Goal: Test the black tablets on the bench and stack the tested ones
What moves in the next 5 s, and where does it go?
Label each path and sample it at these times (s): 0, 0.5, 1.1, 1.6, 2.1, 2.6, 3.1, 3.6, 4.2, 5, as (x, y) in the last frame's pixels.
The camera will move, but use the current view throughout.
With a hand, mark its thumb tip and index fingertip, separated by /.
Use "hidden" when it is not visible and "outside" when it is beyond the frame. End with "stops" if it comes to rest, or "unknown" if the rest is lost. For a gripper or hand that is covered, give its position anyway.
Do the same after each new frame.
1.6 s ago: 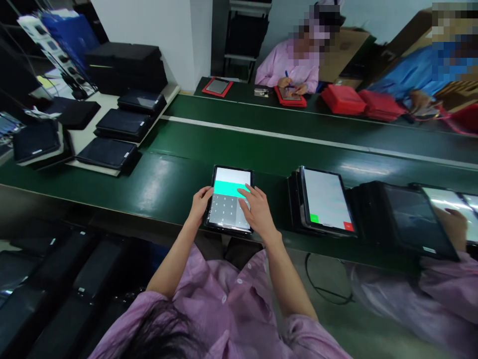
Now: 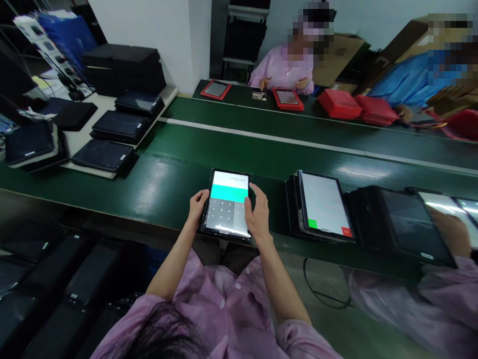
left hand: (209, 191)/(210, 196) (209, 191)/(210, 195) (209, 191)/(211, 195) (208, 191)/(210, 195) (208, 191)/(211, 195) (208, 191)/(209, 197) (208, 196)/(206, 205) stops
right hand: (248, 199)/(250, 184) (246, 202)/(257, 185) (248, 201)/(256, 186) (254, 208)/(244, 207) (245, 200)/(238, 194) (251, 197)/(251, 186) (248, 189)/(247, 179) (248, 190)/(248, 179) (257, 192)/(254, 178) (231, 195)/(247, 172)

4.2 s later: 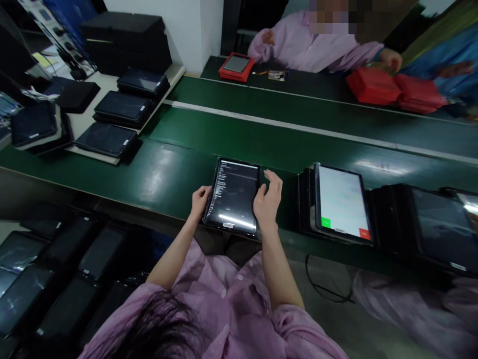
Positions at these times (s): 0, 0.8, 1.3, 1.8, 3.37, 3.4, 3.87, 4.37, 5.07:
black tablet: (234, 196) (234, 196) (234, 196) (234, 196) (339, 189) (346, 191) (349, 195) (353, 200) (353, 200)
left hand: (212, 186)/(212, 195) (211, 186)/(211, 195) (211, 187)/(209, 196) (211, 187)/(209, 196) (262, 183)/(260, 176) (262, 182)/(260, 174) (261, 174)/(258, 170) (214, 178)/(214, 182) (208, 198)/(211, 202)
right hand: (267, 185)/(264, 170) (238, 187)/(256, 163) (248, 179)/(245, 172) (252, 185)/(254, 173) (371, 190)/(359, 192) (377, 190)/(366, 191) unknown

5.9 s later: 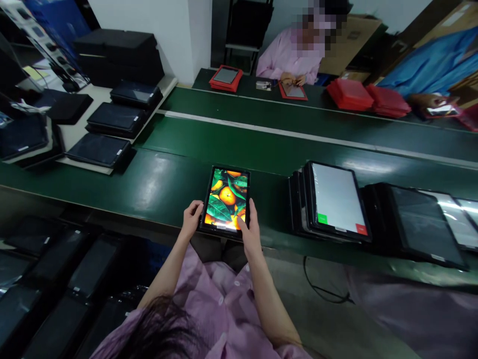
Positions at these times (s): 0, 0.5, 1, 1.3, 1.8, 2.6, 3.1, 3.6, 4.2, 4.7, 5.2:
left hand: (202, 205)/(205, 208) (202, 204)/(204, 210) (202, 204)/(205, 209) (202, 203)/(205, 208) (202, 203)/(205, 208) (202, 203)/(205, 208) (202, 203)/(205, 208) (201, 203)/(205, 208) (202, 203)/(205, 208) (202, 198)/(205, 201) (212, 192)/(209, 185)
right hand: (239, 216)/(251, 199) (235, 222)/(252, 202) (236, 214)/(253, 197) (236, 214)/(252, 198) (227, 213)/(230, 196) (245, 205)/(250, 189) (249, 209)/(253, 195) (248, 201)/(244, 191) (243, 199)/(237, 192) (232, 205)/(226, 196) (246, 202)/(241, 193)

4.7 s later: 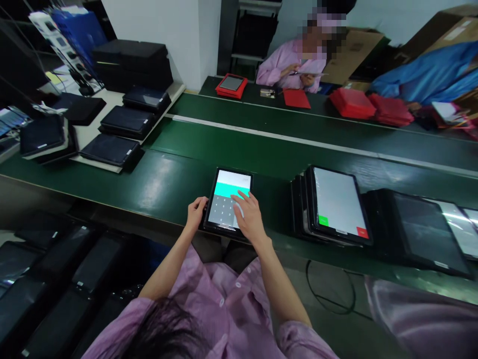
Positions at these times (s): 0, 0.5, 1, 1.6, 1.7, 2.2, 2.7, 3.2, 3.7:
left hand: (205, 198)/(209, 201) (216, 192)/(213, 186) (206, 196)/(209, 199) stops
right hand: (235, 205)/(230, 196) (249, 202)/(244, 194) (245, 201)/(240, 194) (249, 195)/(242, 188) (248, 195)/(240, 190) (252, 190)/(243, 184) (255, 195)/(258, 184) (255, 195)/(256, 184) (247, 194)/(256, 182)

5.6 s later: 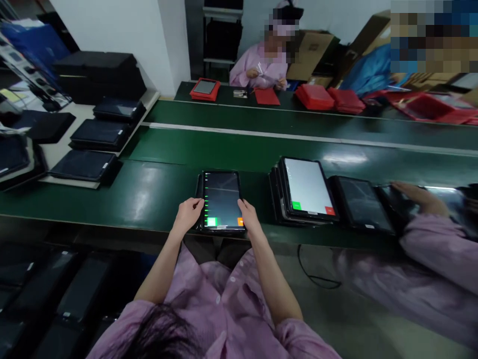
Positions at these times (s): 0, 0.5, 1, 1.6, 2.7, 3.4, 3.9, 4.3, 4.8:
black tablet: (223, 200) (315, 180) (317, 187) stops
left hand: (204, 200)/(205, 203) (236, 187)/(236, 183) (233, 182)/(235, 178) (191, 205)/(195, 207) (191, 205)/(195, 207) (204, 206)/(193, 194) (188, 200)/(194, 204) (190, 204)/(194, 211) (191, 204)/(195, 210)
right hand: (239, 199)/(233, 199) (337, 178)/(330, 183) (360, 179)/(355, 177) (225, 209)/(232, 197) (222, 213)/(233, 194) (234, 208)/(235, 198) (235, 210)/(234, 201) (226, 216)/(234, 199) (221, 215)/(234, 197)

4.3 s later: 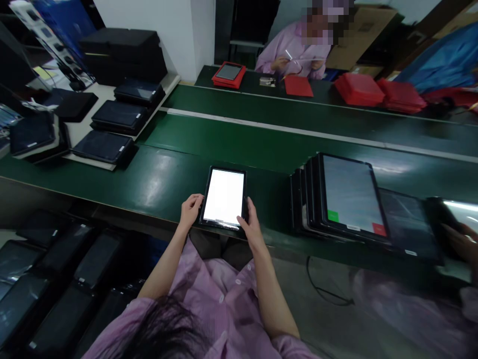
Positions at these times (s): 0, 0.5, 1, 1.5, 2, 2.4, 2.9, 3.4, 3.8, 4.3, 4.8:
left hand: (201, 197)/(204, 204) (202, 197)/(205, 204) (202, 197)/(205, 203) (204, 194)/(206, 193) (208, 191)/(207, 187) (201, 202)/(205, 202) (207, 215)/(206, 204) (201, 200)/(205, 204) stops
right hand: (238, 215)/(248, 197) (232, 213)/(247, 195) (233, 211)/(247, 195) (239, 210)/(249, 196) (239, 210)/(248, 196) (239, 212)/(248, 196) (240, 211)/(248, 197) (241, 210)/(248, 197) (241, 210)/(248, 198) (238, 202)/(237, 190) (234, 200)/(232, 190)

